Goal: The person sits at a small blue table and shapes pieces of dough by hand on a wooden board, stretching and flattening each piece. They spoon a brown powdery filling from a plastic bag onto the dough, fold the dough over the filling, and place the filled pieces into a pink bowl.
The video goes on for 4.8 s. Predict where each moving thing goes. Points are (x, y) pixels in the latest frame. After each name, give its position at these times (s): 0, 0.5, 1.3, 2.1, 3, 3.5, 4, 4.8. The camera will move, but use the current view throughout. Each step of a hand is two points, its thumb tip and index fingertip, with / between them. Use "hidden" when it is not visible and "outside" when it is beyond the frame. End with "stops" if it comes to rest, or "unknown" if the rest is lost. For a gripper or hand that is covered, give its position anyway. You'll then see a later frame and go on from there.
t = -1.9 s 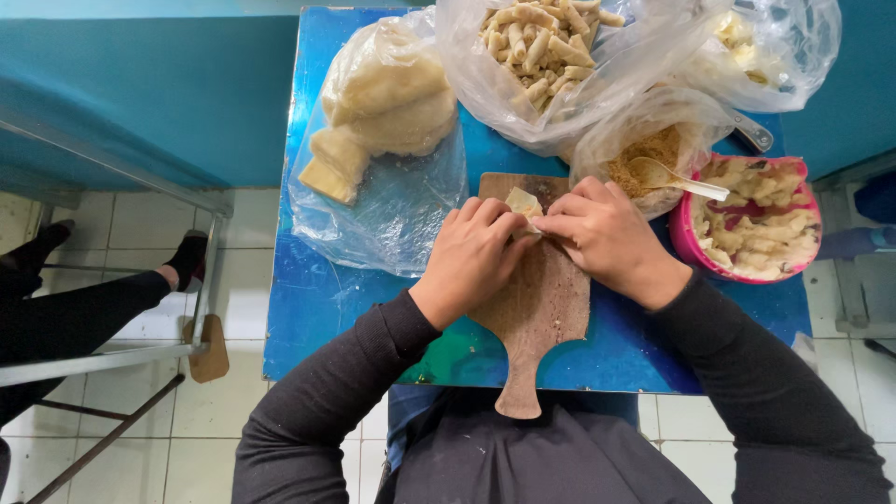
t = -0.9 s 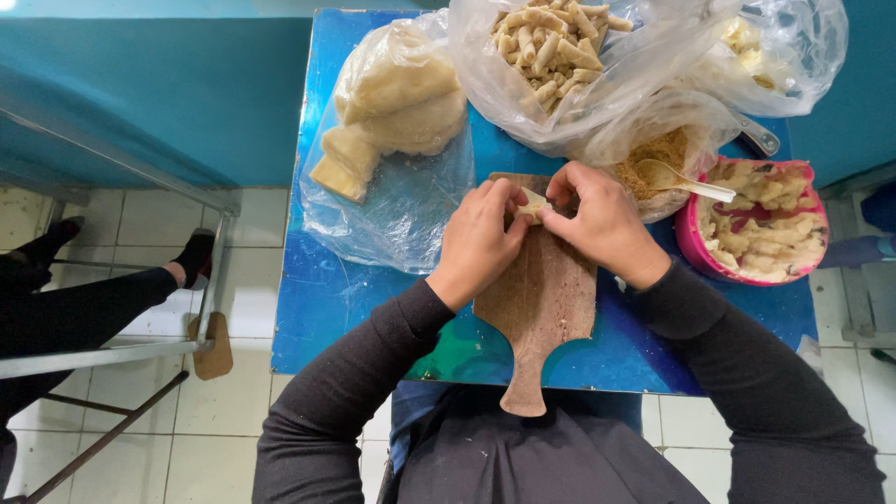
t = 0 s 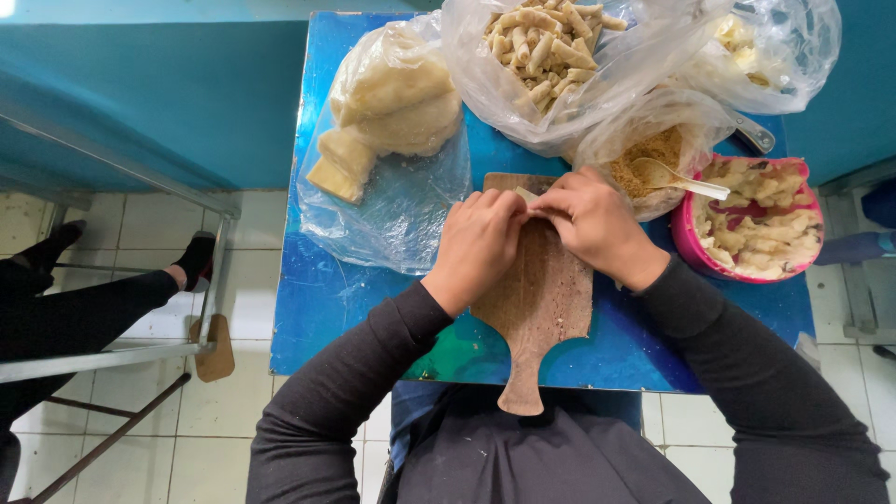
small rolled dough wrapper: (529, 204) (526, 209) (522, 201) (508, 184) (513, 190) (531, 209) (535, 210) (553, 240)
left hand: (522, 218)/(519, 213) (510, 214)/(519, 207) (504, 214)/(510, 205) (496, 205)/(504, 168) (514, 199)/(505, 151) (534, 225)/(532, 176) (536, 229)/(537, 185) (546, 244)/(555, 191)
right hand: (544, 212)/(536, 206) (537, 202)/(535, 198) (533, 198)/(529, 194) (536, 197)/(517, 180) (544, 200)/(547, 165) (721, 290)/(757, 273) (713, 290)/(746, 279) (598, 277)/(566, 231)

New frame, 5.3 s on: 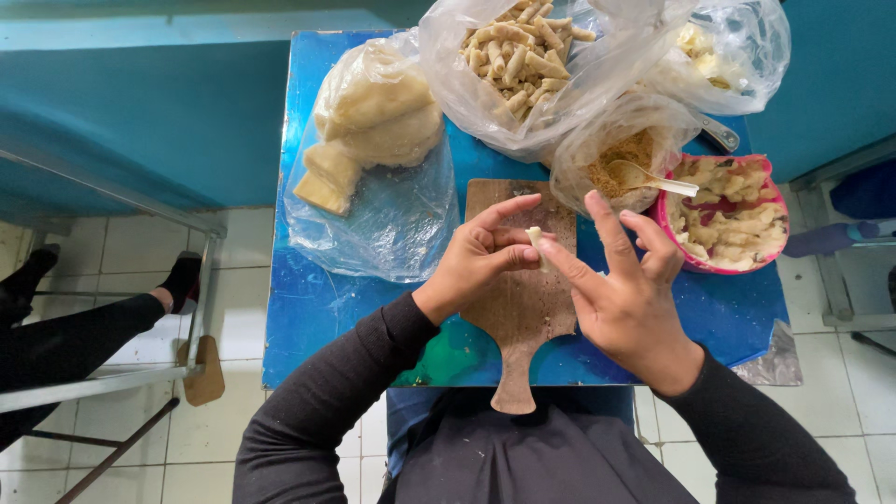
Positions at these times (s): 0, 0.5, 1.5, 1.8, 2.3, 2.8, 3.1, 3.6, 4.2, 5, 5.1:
small rolled dough wrapper: (535, 238) (539, 250) (529, 221) (512, 98) hidden hidden hidden hidden hidden hidden hidden
clear plastic bag of dough wrappers: (372, 162) (372, 162) (372, 162) (372, 162) (372, 162) (375, 164) (367, 161) (362, 157) (363, 159) (356, 147) (354, 146)
left hand: (533, 251)/(538, 194) (533, 252)/(539, 192) (526, 237)/(529, 177) (526, 109)/(511, 94) (412, 262)/(391, 224) (320, 200)/(309, 201) (329, 214)/(342, 204) (314, 198)/(323, 179) (325, 211)/(325, 204) (331, 147)/(321, 144) (327, 145)/(319, 139)
right hand: (582, 274)/(544, 245) (587, 275)/(550, 244) (734, 309)/(706, 272) (723, 307)/(698, 288) (665, 304)/(646, 283) (659, 296)/(648, 279) stops

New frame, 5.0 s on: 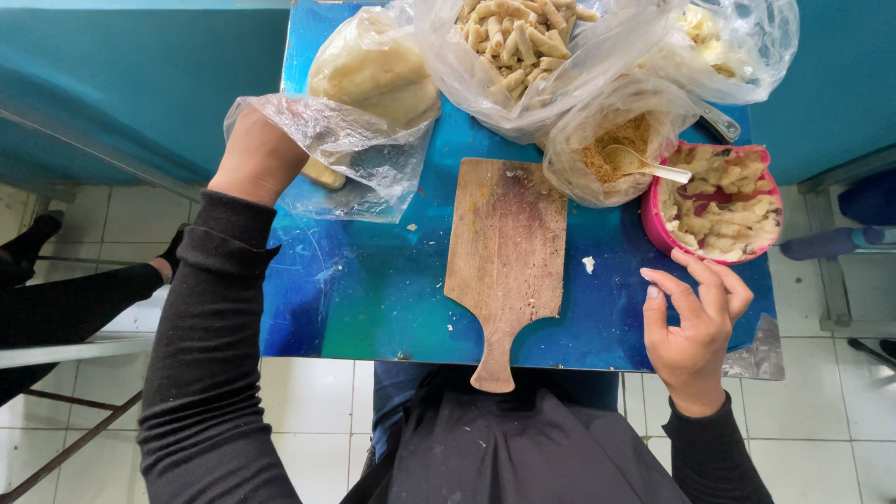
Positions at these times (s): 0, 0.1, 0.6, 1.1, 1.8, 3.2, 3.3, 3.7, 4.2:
wedge-shaped stack of dough wrappers: hidden hidden (343, 137) (497, 280) (644, 166) (516, 212) (522, 216) (468, 181) (473, 177)
clear plastic bag of dough wrappers: (354, 123) (353, 122) (360, 123) (367, 139) stops
thin triangular dough sheet: hidden hidden hidden hidden hidden hidden (544, 202) (607, 140) (505, 208)
left hand: (330, 122)/(320, 119) (326, 120)/(318, 113) (332, 135)/(326, 138) (479, 284)/(473, 286) (426, 321)/(425, 307) (517, 236)/(507, 177) (517, 240)/(511, 181) (468, 202)/(441, 157) (458, 194)/(450, 150)
right hand: (652, 290)/(646, 273) (652, 290)/(646, 273) (655, 290)/(648, 275) (539, 366)/(558, 311) (672, 161)/(666, 150) (541, 212)/(541, 212) (560, 186)/(548, 194) (592, 157)/(593, 161) (508, 241)/(512, 219)

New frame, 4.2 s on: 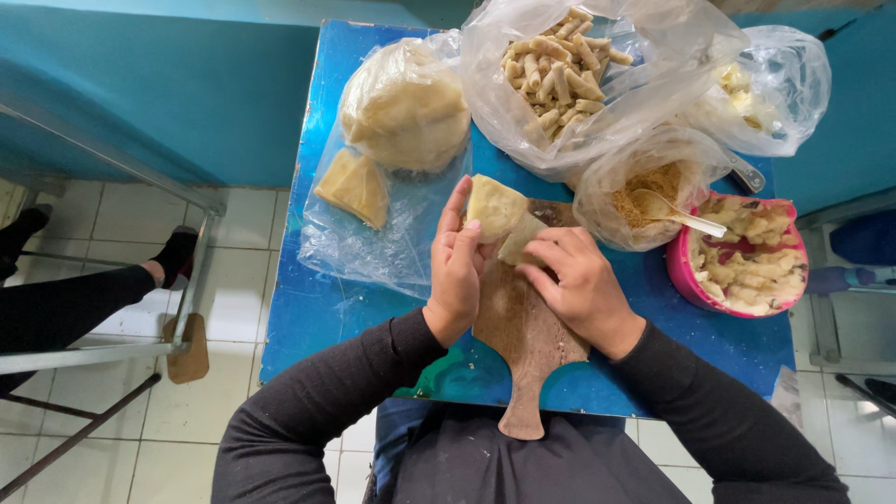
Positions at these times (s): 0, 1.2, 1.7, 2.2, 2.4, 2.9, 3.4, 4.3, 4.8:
wedge-shaped stack of dough wrappers: (493, 207) (485, 213) (494, 217) (534, 235) (534, 236) (527, 236) (528, 237) (488, 215) (493, 216)
thin triangular dough sheet: hidden (563, 211) (531, 246) (553, 266) (553, 266) hidden hidden hidden hidden
left hand: (475, 221)/(468, 176) (481, 231)/(447, 177) (488, 231)/(462, 178) (506, 274)/(493, 186) (512, 282)/(493, 191) (525, 258)/(489, 188) (527, 268)/(490, 191) (476, 231)/(442, 183) (481, 232)/(452, 182)
right hand: (522, 271)/(528, 250) (584, 227)/(584, 223) (527, 273)/(526, 261) (538, 264)/(544, 251) (541, 263)/(546, 253) (538, 268)/(542, 254) (539, 274)/(539, 261) (546, 263)/(553, 257) (528, 289)/(533, 282)

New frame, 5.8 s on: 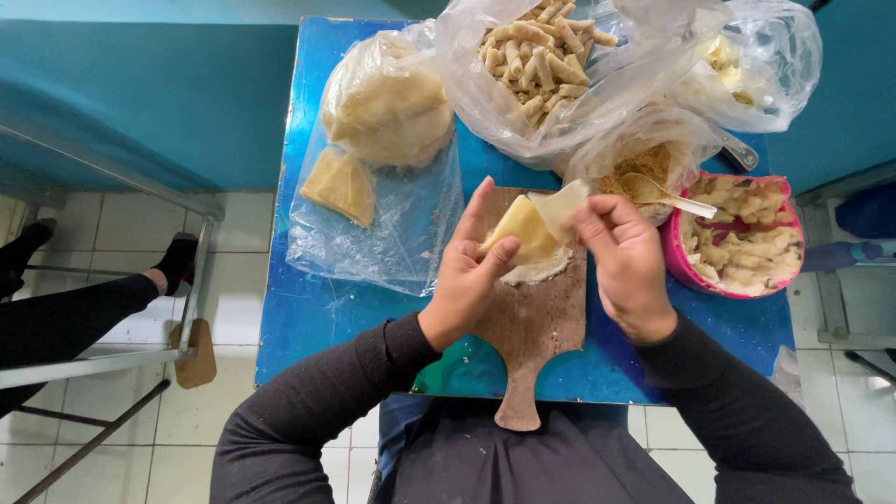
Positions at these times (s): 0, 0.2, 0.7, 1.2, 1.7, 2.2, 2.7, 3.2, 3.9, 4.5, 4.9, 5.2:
wedge-shaped stack of dough wrappers: (521, 231) (504, 218) (490, 210) (510, 214) (538, 231) (532, 230) (495, 221) (418, 217) (414, 227) (398, 229) stops
thin triangular dough sheet: (560, 209) (601, 200) (526, 251) (527, 262) (533, 275) (533, 275) (533, 275) hidden hidden hidden hidden hidden
thin triangular dough sheet: hidden hidden hidden hidden hidden hidden (604, 200) (532, 263) (523, 276) (534, 275) stops
left hand: (514, 243)/(486, 181) (491, 223)/(466, 173) (478, 215)/(452, 172) (483, 218)/(464, 172) (508, 267)/(495, 188) (526, 264)/(486, 184) (480, 237)/(456, 169) (413, 203)/(423, 159) (402, 214)/(416, 182) (522, 273)/(510, 204) (525, 282)/(520, 209) (527, 282)/(523, 210)
right hand: (584, 212)/(574, 207) (614, 194)/(607, 192) (532, 283)/(535, 274) (516, 307)/(532, 283) (540, 263)/(545, 247) (544, 264)/(545, 250) (628, 190)/(623, 189) (534, 297)/(542, 292) (510, 323)/(524, 303) (660, 285)/(702, 258) (662, 286)/(694, 270) (676, 290)/(708, 277)

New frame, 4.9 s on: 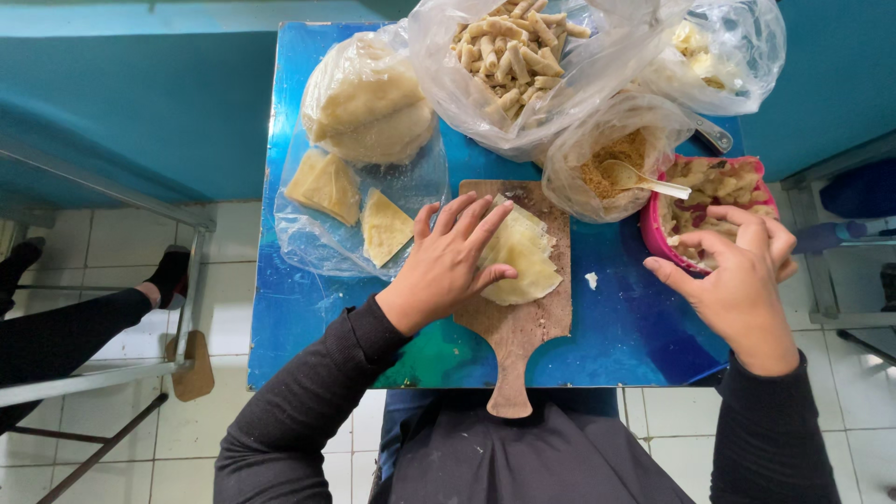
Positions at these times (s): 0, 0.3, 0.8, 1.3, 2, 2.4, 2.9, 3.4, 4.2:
right hand: (650, 272)/(681, 255) (664, 275)/(694, 261) (666, 284)/(698, 267) (670, 285)/(704, 261) (676, 282)/(711, 262) (658, 281)/(694, 255) (668, 281)/(697, 261) (641, 290)/(640, 258) (554, 259)/(526, 226)

